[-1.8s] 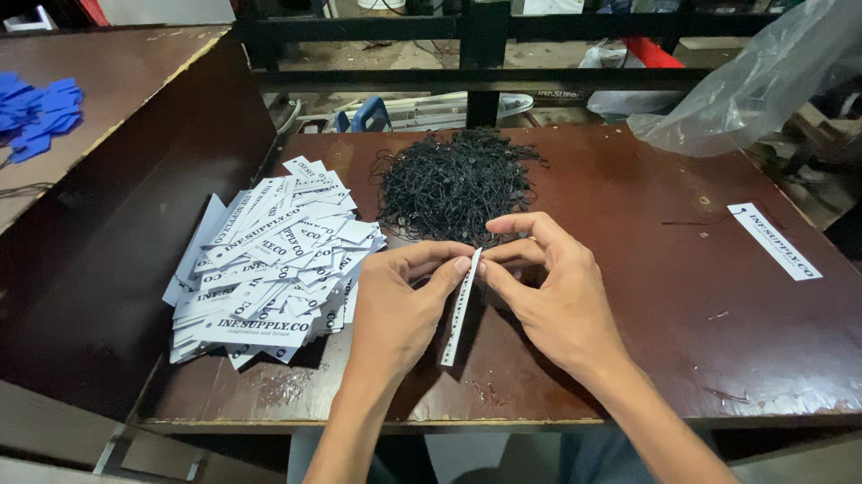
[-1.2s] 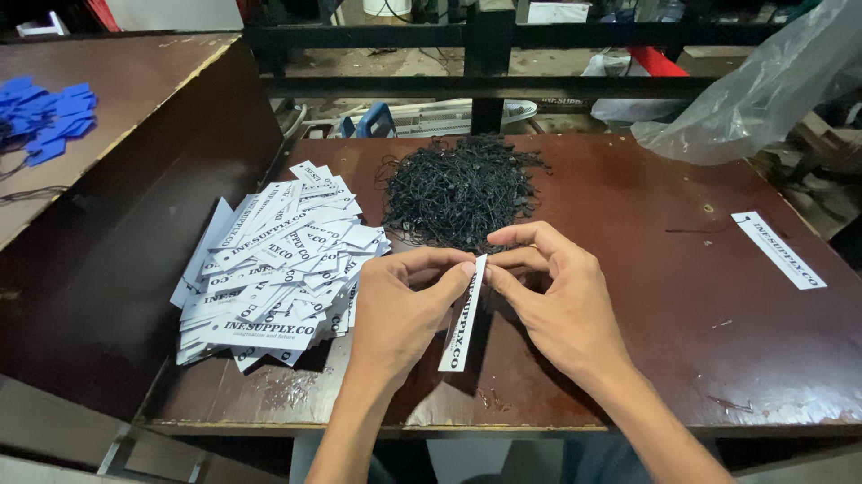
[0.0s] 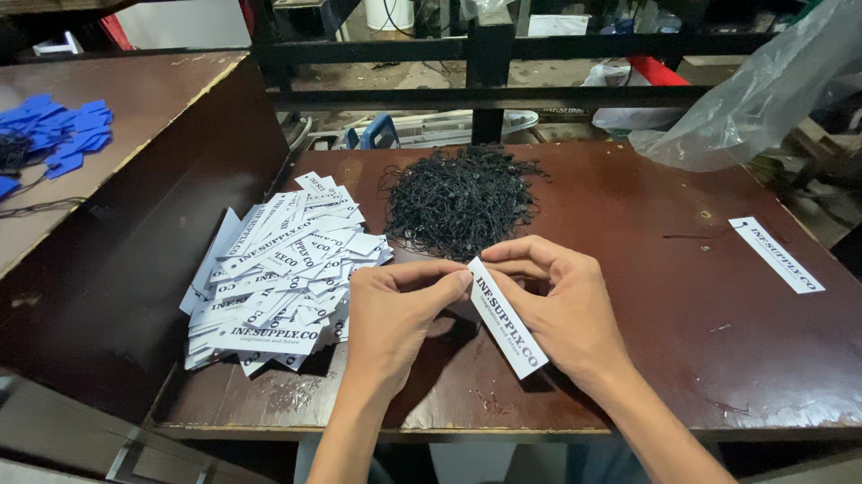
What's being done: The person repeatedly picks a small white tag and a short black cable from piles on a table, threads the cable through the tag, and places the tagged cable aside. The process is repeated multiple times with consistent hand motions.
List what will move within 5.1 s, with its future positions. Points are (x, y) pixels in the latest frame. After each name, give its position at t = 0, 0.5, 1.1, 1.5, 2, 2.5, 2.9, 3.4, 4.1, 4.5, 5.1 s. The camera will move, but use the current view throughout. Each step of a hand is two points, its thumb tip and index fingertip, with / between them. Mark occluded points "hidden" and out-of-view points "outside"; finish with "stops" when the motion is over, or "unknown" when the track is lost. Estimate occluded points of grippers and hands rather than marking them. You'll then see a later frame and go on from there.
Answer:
white printed tag: (508, 317) (479, 289) (473, 261) (477, 261) (485, 258) (483, 261) (482, 263) (486, 256) (599, 191) (787, 228) (768, 252)
short black cable: hidden (466, 336) (489, 309) (488, 309) (487, 306) (465, 292) (443, 273) (398, 244) (529, 174) (683, 216) (686, 216)
left hand: (474, 280)/(468, 268) (436, 267)/(429, 250) (422, 261)/(417, 243) (423, 256)/(421, 241) (424, 251)/(424, 239) (381, 254)/(390, 242) (325, 247)/(336, 231) (248, 245)/(262, 236) (267, 266)/(277, 265) (265, 284)/(280, 281) (262, 265)/(275, 257)
right hand: (474, 277)/(480, 260) (511, 256)/(505, 259) (519, 265)/(514, 260) (524, 275)/(523, 262) (531, 273)/(529, 262) (535, 272)/(532, 260) (534, 271)/(533, 259) (536, 267)/(535, 267) (652, 231)/(657, 221) (831, 259)/(816, 263) (797, 259)/(801, 253)

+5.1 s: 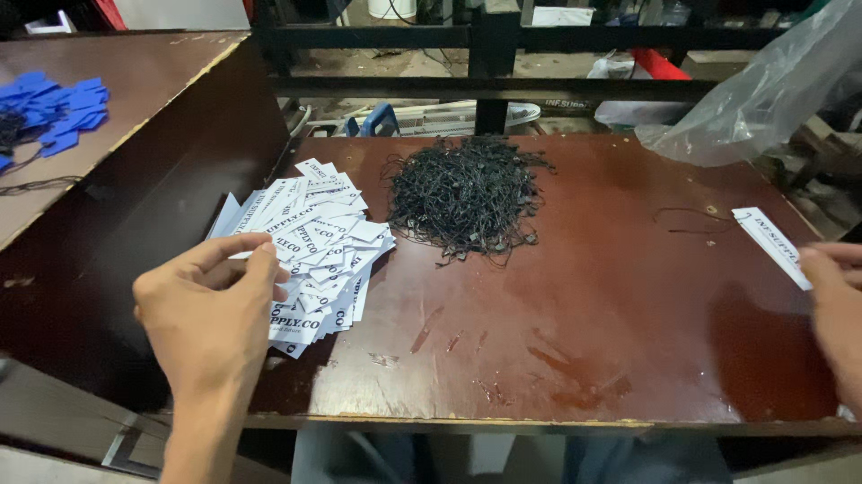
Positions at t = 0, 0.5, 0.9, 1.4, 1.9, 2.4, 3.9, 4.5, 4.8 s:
short black cable: hidden hidden (478, 244) (469, 244) (469, 255) (482, 266) (461, 269) (449, 278) (434, 272)
left hand: (262, 250)/(275, 242) (422, 271)/(431, 263) (460, 242)/(469, 234) (465, 234)/(476, 246) (460, 243)/(472, 259) (467, 261)/(472, 257) (420, 268)/(421, 250) (428, 285)/(420, 246) (405, 256)/(394, 212)
right hand: (802, 254)/(805, 248) (473, 252)/(476, 235) (484, 249)/(482, 244) (470, 247)/(473, 237) (501, 266)/(478, 232) (498, 264)/(467, 234) (518, 250)/(495, 225) (488, 277)/(452, 268) (453, 289)/(438, 276)

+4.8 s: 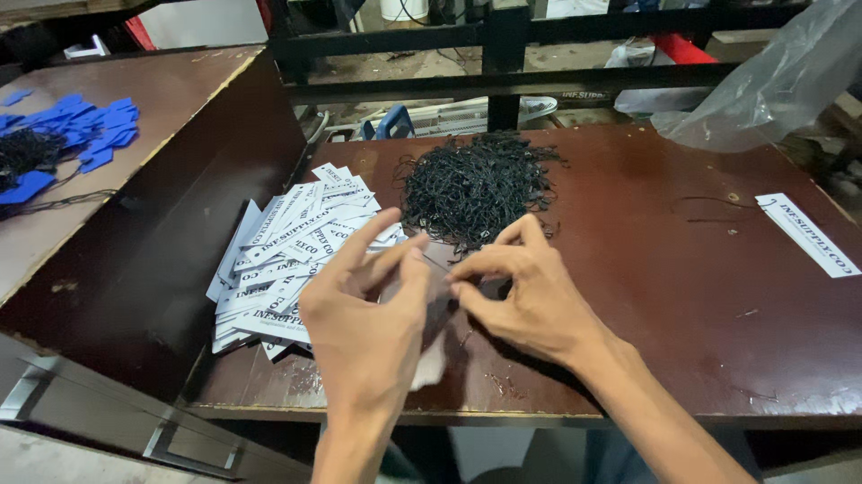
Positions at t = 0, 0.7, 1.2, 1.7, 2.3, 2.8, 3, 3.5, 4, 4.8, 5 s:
white printed tag: (285, 237) (285, 237) hidden hidden (286, 227) (319, 202) (408, 203) (436, 227) (423, 243) (481, 246) (464, 271)
short black cable: (443, 270) (489, 267) (474, 263) (472, 269) (471, 270) (472, 269) (470, 270) (480, 268) (473, 269) (486, 261) (481, 252)
left hand: (413, 255)/(402, 213) (442, 298)/(442, 315) (364, 228)/(376, 211) (309, 240)/(301, 226) (294, 222)/(300, 220) (315, 214)/(325, 195) (395, 213)/(409, 195) (451, 256)/(434, 235) (454, 246)/(448, 240) (490, 228)/(493, 234) (472, 230)/(480, 242)
right hand: (463, 287)/(449, 274) (529, 213)/(534, 201) (502, 227)/(502, 210) (485, 241)/(498, 220) (488, 249)/(481, 245) (494, 246)/(486, 239) (489, 247)/(481, 237) (494, 242)/(489, 234) (487, 247)/(482, 244) (486, 242)/(484, 237) (479, 246)/(478, 239)

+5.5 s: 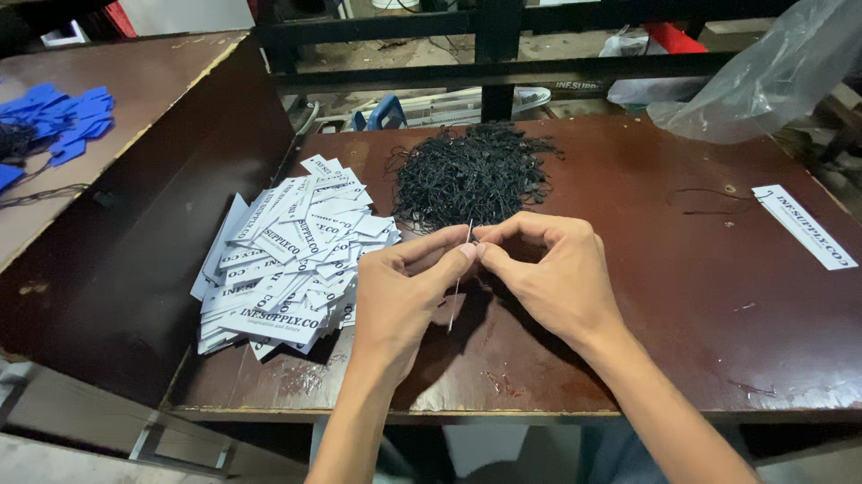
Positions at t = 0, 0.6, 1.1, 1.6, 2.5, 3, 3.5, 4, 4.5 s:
white printed tag: (459, 276) (461, 286) (465, 291) (468, 297) (466, 280) (437, 251) (441, 238) (447, 229) (447, 223)
short black cable: (475, 246) (476, 243) hidden hidden (434, 299) (445, 291) (456, 279) (460, 268) (426, 252)
left hand: (479, 252)/(470, 229) (489, 252)/(472, 229) (479, 253)/(474, 239) (468, 247)/(464, 242) (448, 240)/(437, 231) (412, 227)/(399, 227) (406, 229)/(395, 226) (402, 226)/(395, 224) (348, 221)/(349, 219)
right hand: (479, 248)/(475, 243) (486, 247)/(479, 246) (484, 249)/(471, 242) (476, 253)/(467, 245) (470, 252)/(461, 241) (470, 271)/(463, 279) (482, 240)/(471, 237) (494, 243)/(487, 225) (493, 241)/(488, 226)

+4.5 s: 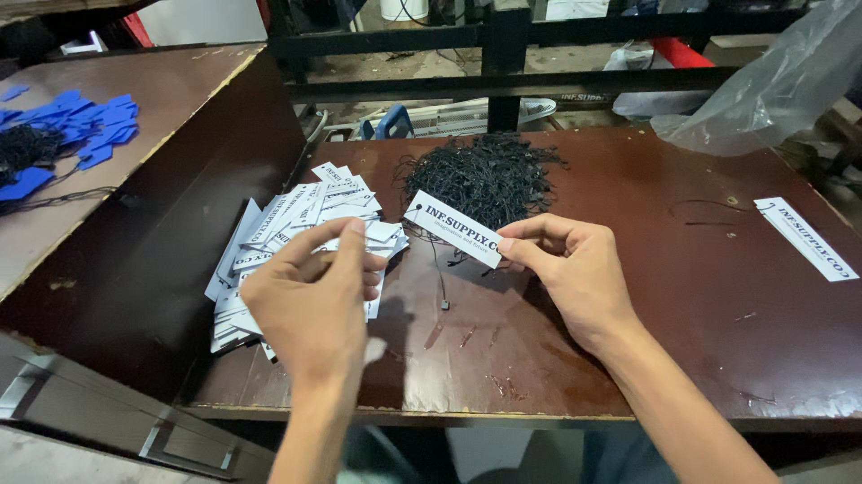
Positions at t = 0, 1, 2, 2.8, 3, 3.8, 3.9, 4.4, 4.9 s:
white printed tag: (455, 229) (472, 221) (496, 186) (772, 197) (768, 205) (748, 215) stops
short black cable: (435, 255) (420, 236) (485, 236) (680, 224) (712, 222) (696, 185) stops
short black cable: hidden hidden hidden hidden hidden hidden hidden (440, 272) (437, 289)
left hand: (360, 225)/(361, 224) (371, 227)/(382, 237) (469, 293)/(474, 287) (449, 282)/(466, 280) (450, 282)/(467, 281) (422, 280)/(432, 272) (421, 278)/(431, 271) (425, 281)/(437, 273) (432, 286)/(443, 280)
right hand: (499, 247)/(494, 232) (506, 237)/(505, 238) (522, 226)/(525, 223) (799, 230)/(786, 227) (793, 222)/(780, 231) (459, 270)/(447, 268) (454, 267)/(447, 265) (455, 259)/(455, 264) (447, 293)/(443, 306)

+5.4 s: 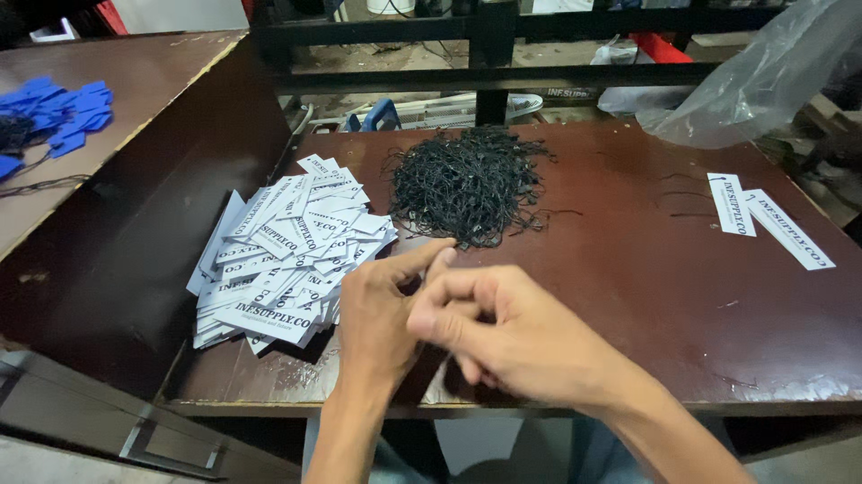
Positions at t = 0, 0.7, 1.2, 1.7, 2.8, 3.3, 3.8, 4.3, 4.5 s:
short black cable: (426, 296) (473, 236) (473, 273) stops
left hand: (450, 260)/(453, 257) (440, 230)/(448, 236) (387, 238)/(393, 224) (357, 252)/(332, 224) (311, 300)/(281, 261) (244, 292)/(255, 250) (260, 290)/(253, 265) (250, 280)/(232, 241) (247, 288)/(230, 242)
right hand: (413, 310)/(419, 339) (495, 227)/(494, 240) (546, 205)/(540, 213) (516, 222)/(527, 218) (510, 223)/(519, 227) (507, 239)/(511, 230) stops

